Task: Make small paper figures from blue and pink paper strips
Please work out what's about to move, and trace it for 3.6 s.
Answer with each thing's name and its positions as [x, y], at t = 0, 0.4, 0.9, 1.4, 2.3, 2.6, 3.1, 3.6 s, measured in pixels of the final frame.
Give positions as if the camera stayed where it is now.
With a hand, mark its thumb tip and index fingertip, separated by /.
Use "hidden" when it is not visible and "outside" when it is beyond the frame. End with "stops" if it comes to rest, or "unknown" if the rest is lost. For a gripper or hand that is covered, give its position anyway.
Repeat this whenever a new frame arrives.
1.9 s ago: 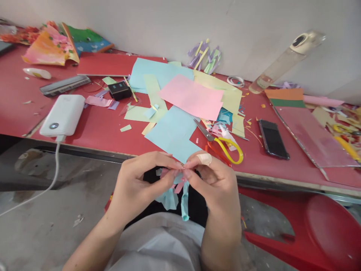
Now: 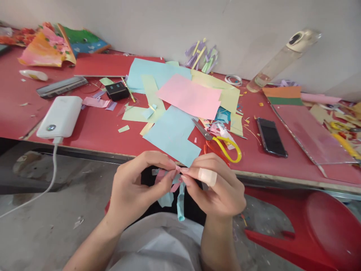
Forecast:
blue and pink paper strip figure: [173, 184] [178, 184] [177, 185] [176, 184] [165, 171] [159, 167] [174, 184] [175, 183]
left hand: [174, 171]/[175, 169] [169, 180]/[183, 187] [172, 176]/[182, 183] [172, 180]/[180, 187] [161, 196]/[179, 196] [161, 209]/[178, 205] [172, 171]/[180, 175] [171, 171]/[175, 175]
right hand: [184, 171]/[180, 173] [182, 171]/[184, 178] [186, 172]/[181, 178] [183, 175]/[180, 180] [182, 179]/[177, 185] [182, 181]/[178, 186] [182, 172]/[177, 174] [180, 169]/[177, 174]

